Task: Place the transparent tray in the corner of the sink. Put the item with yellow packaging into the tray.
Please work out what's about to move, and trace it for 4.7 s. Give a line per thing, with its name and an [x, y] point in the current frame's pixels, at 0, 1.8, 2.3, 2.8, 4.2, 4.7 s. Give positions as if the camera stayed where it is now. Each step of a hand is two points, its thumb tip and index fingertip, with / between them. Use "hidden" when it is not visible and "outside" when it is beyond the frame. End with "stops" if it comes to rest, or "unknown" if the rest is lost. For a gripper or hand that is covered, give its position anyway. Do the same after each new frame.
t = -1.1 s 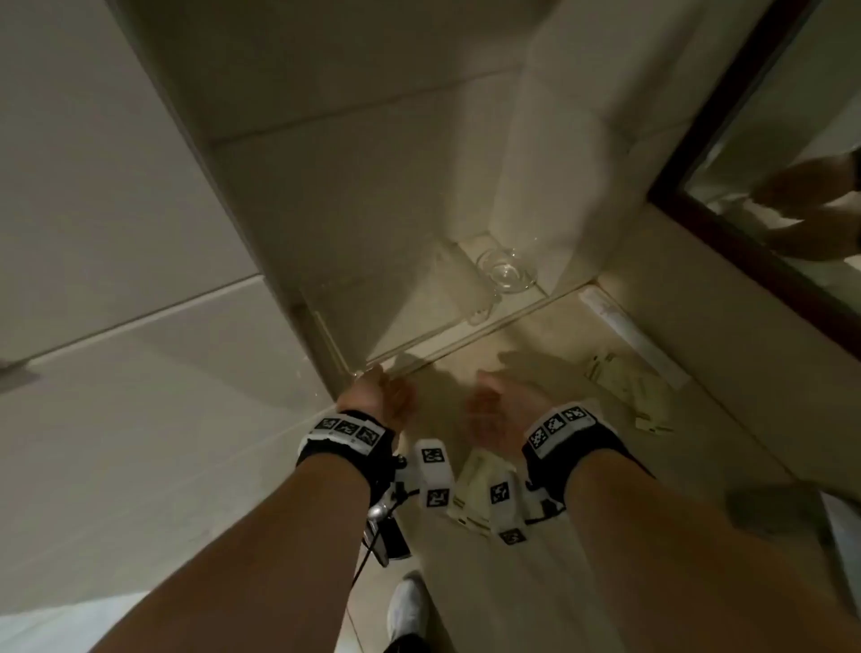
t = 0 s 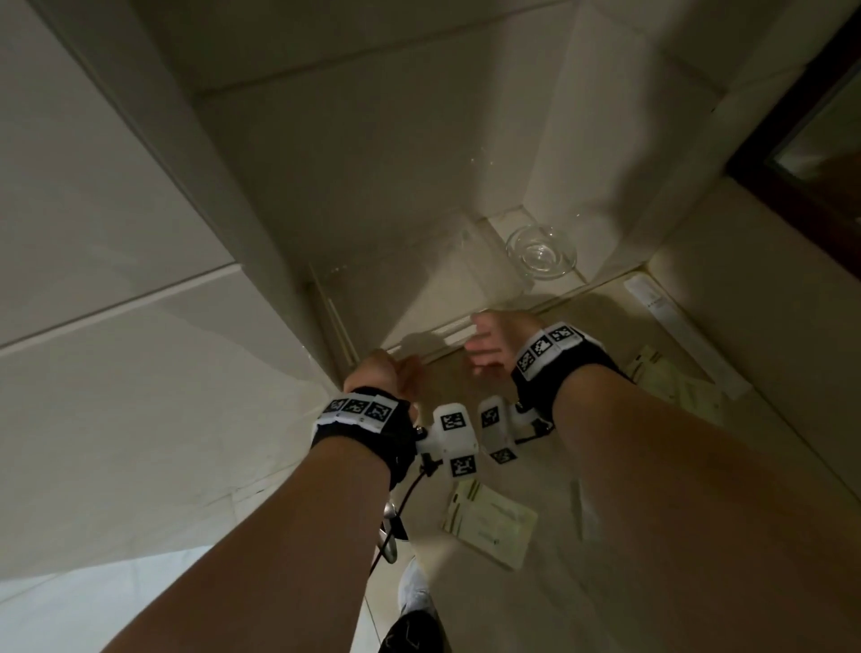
transparent tray: [414, 296] [468, 392] stops
yellow packet: [491, 522] [491, 522] [491, 522] [513, 522] [491, 365] [486, 365]
left hand: [390, 367]/[399, 360] [397, 485]/[394, 481] [450, 535]/[450, 527] [474, 538]/[483, 548] unknown
right hand: [472, 318]/[471, 328] [554, 491]/[545, 501] [571, 530]/[558, 536] [554, 550]/[545, 548] [536, 363]/[533, 357] [556, 367]/[543, 360]

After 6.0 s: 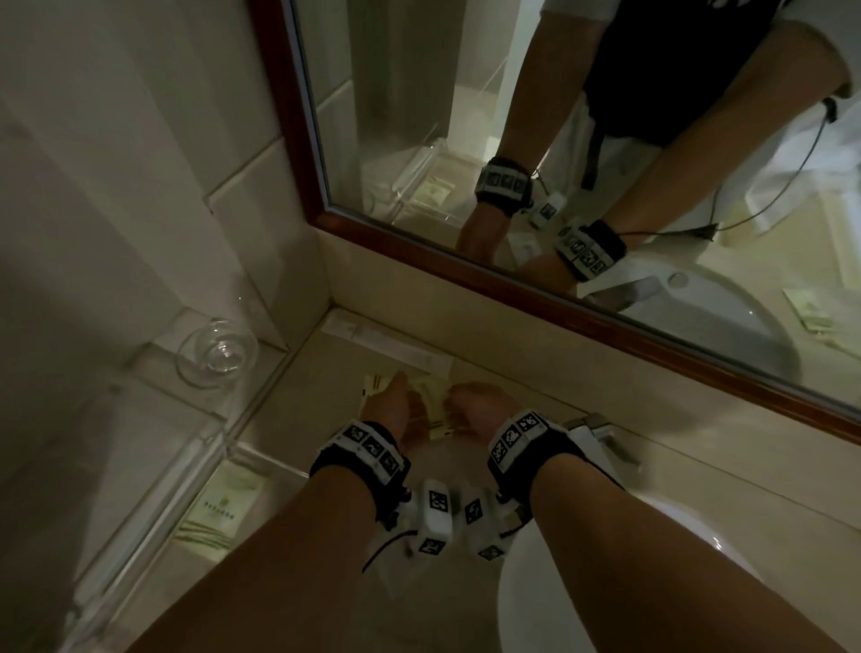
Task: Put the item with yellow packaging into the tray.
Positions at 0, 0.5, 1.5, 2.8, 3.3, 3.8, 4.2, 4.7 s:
yellow packet: [435, 404] [473, 409] [264, 541] [273, 519] stops
yellow packet: [382, 388] [382, 388] [382, 388] [382, 388] [382, 388] [401, 396] [405, 395] [356, 437]
left hand: [411, 368]/[425, 399] [430, 386]/[467, 419] [238, 600]/[216, 607] [217, 529]/[214, 535] [347, 394]/[354, 414] [370, 370]/[367, 386] [389, 409]/[399, 397] [315, 453]/[320, 445]
right hand: [446, 402]/[447, 404] [469, 420]/[465, 418] [300, 521]/[291, 521] [326, 475]/[322, 480] [442, 407]/[436, 411] [436, 392]/[432, 395] [423, 369]/[416, 391] [378, 431]/[376, 410]

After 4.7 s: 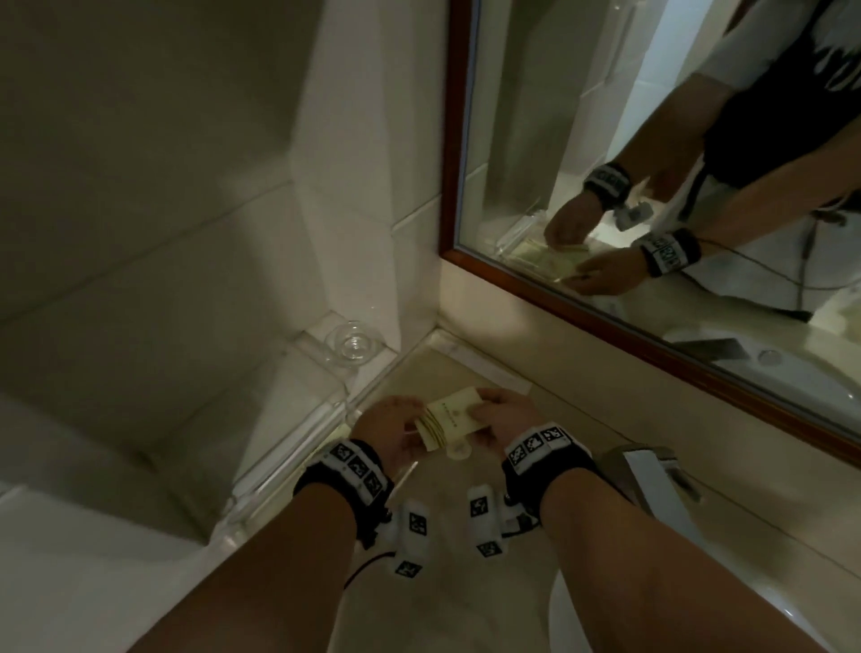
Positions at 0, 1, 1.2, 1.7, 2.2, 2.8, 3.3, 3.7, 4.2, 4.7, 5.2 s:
yellow packet: [451, 417] [294, 514] [301, 507] [290, 504] [282, 505] stops
left hand: [423, 415]/[427, 411] [243, 530]/[236, 521] [267, 514]/[276, 518] [274, 521]/[285, 527] [405, 436]/[406, 430] [697, 439]/[703, 451] outside outside outside outside outside
right hand: [469, 414]/[470, 398] [333, 499]/[316, 482] [328, 507]/[314, 486] [309, 513]/[300, 488] [478, 414]/[472, 415] [773, 473]/[784, 482] outside outside outside outside outside

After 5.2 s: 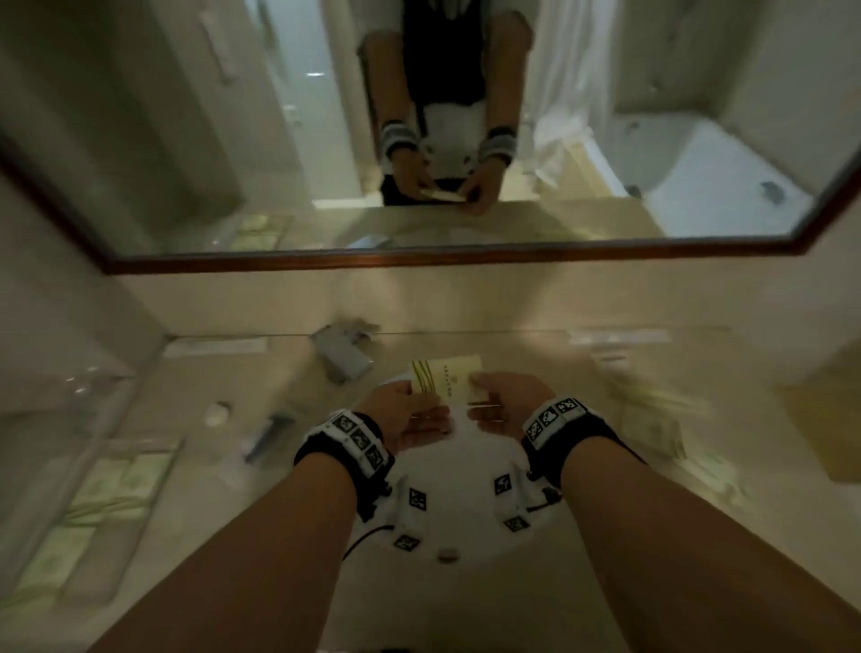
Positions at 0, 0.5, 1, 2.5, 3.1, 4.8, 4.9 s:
yellow packet: [447, 378] [173, 445] [85, 534] [99, 553] hidden hidden hidden
left hand: [437, 401]/[440, 400] [152, 468]/[139, 474] [38, 592]/[38, 601] [57, 559]/[74, 573] [176, 270]/[191, 282] [659, 436]/[663, 442] [659, 428]/[661, 431]
right hand: [468, 380]/[469, 387] [156, 444]/[173, 435] [104, 496]/[80, 506] [122, 519]/[115, 505] [223, 267]/[220, 266] [742, 451]/[731, 452] [732, 461]/[725, 451]

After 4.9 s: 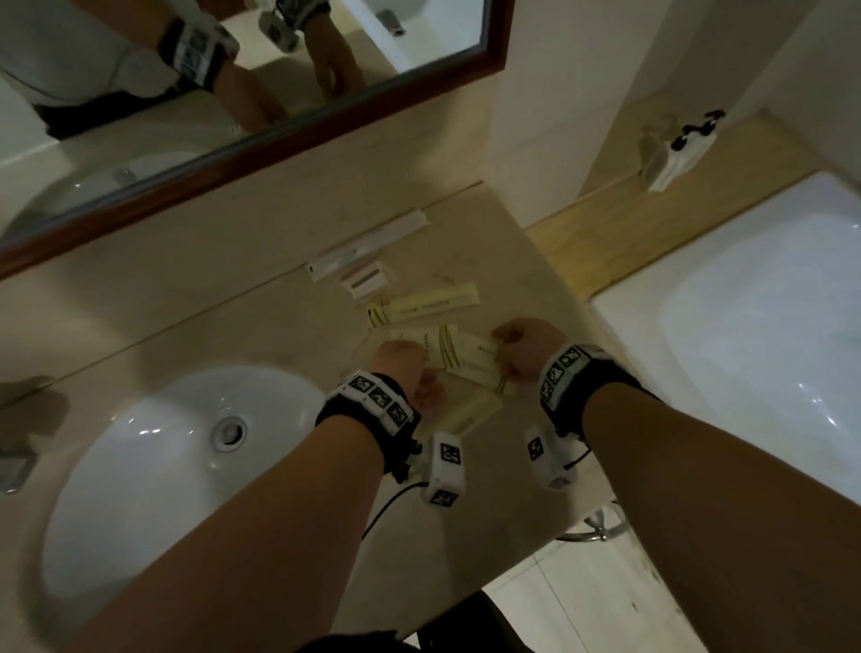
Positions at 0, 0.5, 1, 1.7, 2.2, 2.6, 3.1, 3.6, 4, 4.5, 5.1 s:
yellow packet: [428, 346] [440, 359] [377, 335] [227, 392] [169, 428] outside outside outside outside outside outside
yellow packet: [482, 358] [478, 357] [462, 335] [375, 364] hidden hidden hidden hidden hidden hidden hidden
left hand: [420, 352]/[427, 351] [426, 356]/[420, 353] [372, 325]/[358, 321] [231, 391]/[208, 358] [170, 428]/[164, 410] outside outside outside outside unknown
right hand: [497, 352]/[494, 339] [482, 371]/[493, 352] [461, 313]/[478, 314] [380, 360]/[389, 342] [169, 384]/[204, 386] outside outside outside outside outside outside

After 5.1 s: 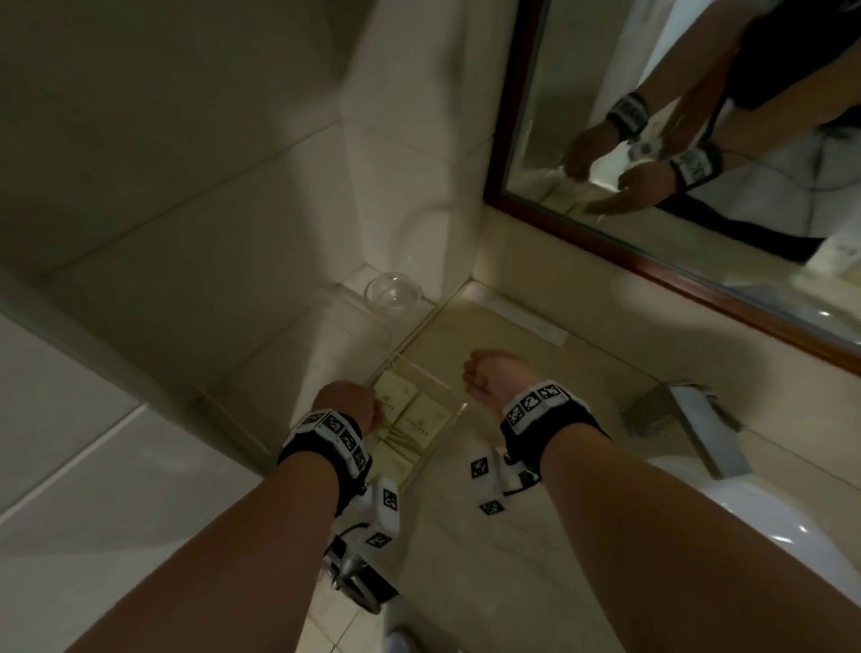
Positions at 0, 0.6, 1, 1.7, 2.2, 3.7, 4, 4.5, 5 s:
yellow packet: hidden hidden outside outside outside outside [736, 385] [430, 400] [362, 454]
left hand: [372, 390]/[382, 400] [822, 359]/[837, 374] outside outside outside outside [709, 412]/[707, 395] [412, 432]/[397, 418] [314, 469]/[318, 466]
right hand: [475, 374]/[472, 360] outside outside outside outside outside [721, 383]/[710, 369] [446, 378]/[443, 385] [387, 433]/[381, 432]

